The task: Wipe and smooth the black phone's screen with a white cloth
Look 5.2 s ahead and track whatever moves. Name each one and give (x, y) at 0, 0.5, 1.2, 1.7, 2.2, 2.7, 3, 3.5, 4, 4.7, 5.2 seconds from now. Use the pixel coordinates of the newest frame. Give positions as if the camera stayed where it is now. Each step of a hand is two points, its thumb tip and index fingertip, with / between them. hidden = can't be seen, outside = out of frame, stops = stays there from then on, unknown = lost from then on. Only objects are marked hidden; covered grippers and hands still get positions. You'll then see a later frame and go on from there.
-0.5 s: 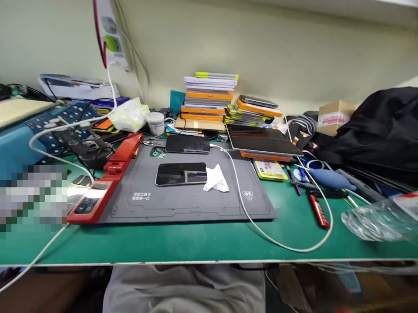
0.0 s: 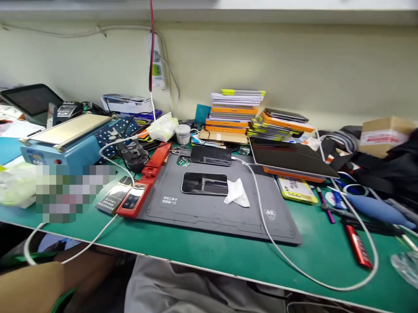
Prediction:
white cloth: (236, 193) (236, 193) (239, 206) (233, 195) (233, 201) (226, 206) (210, 193) (236, 201) (236, 205) (234, 208) (232, 205)
black phone with silver edge: (205, 183) (205, 183) (206, 204) (202, 209) stops

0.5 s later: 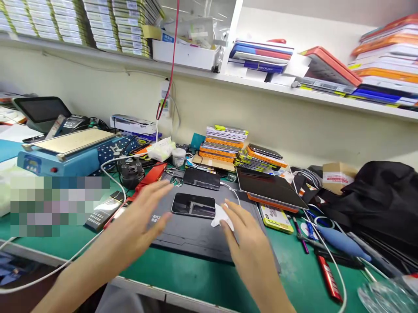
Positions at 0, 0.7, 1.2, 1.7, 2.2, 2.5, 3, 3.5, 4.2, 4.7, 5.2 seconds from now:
white cloth: (221, 217) (226, 230) (221, 218) (221, 225) (214, 229) (199, 215) (223, 224) (223, 229) (221, 232) (219, 229) (220, 225)
black phone with silver edge: (194, 205) (194, 225) (190, 230) (191, 227) (190, 228) (191, 227) (192, 228) (193, 229) (191, 230) (191, 229) (191, 226)
right hand: (224, 220)/(223, 205) (218, 245)/(216, 228) (204, 238)/(205, 211) (198, 252)/(201, 222) (190, 259)/(192, 227) (173, 239)/(182, 216) (212, 240)/(206, 220) (210, 243)/(209, 223) (210, 244)/(210, 221) (211, 242)/(212, 222) (211, 247)/(210, 227)

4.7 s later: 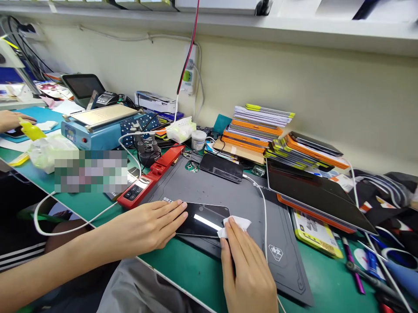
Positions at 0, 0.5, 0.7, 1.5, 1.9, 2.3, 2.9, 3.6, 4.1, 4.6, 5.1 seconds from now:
white cloth: (234, 226) (234, 233) (234, 234) (235, 237) (235, 237) (237, 236) (232, 233) (226, 227) (228, 222) (226, 224) (217, 227)
left hand: (171, 227)/(187, 216) (170, 225)/(189, 218) (171, 226)/(185, 219) (172, 222)/(186, 218) (171, 219)/(188, 216) (177, 201)/(185, 201) (178, 213)/(179, 196) (179, 230)/(175, 205) (180, 230)/(175, 203) (160, 215)/(173, 201) (149, 212)/(163, 191)
right hand: (223, 244)/(227, 222) (221, 252)/(224, 228) (223, 251)/(224, 227) (229, 252)/(226, 232) (231, 252)/(227, 232) (240, 250)/(236, 229) (223, 252)/(224, 230) (217, 246)/(217, 221) (211, 243)/(219, 218) (205, 246)/(215, 216) (197, 250)/(206, 223)

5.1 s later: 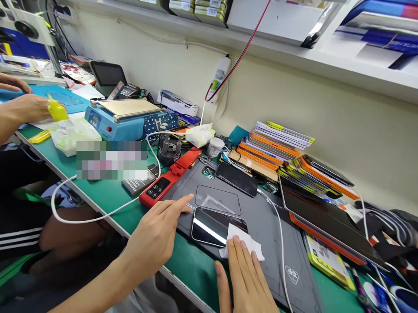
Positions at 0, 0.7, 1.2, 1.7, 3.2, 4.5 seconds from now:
white cloth: (242, 243) (231, 221) (221, 218) (210, 218) (203, 227) (212, 232)
black phone with silver edge: (219, 230) (220, 229) (221, 231) stops
left hand: (174, 217)/(193, 197) (182, 216)/(193, 206) (181, 220)/(194, 212) (179, 220)/(192, 213) (173, 212)/(180, 216) (171, 214)/(182, 219)
right hand: (217, 264)/(233, 237) (210, 238)/(219, 218) (199, 235)/(210, 216) (193, 238)/(199, 214) (181, 260)/(185, 230) (186, 257)/(200, 227)

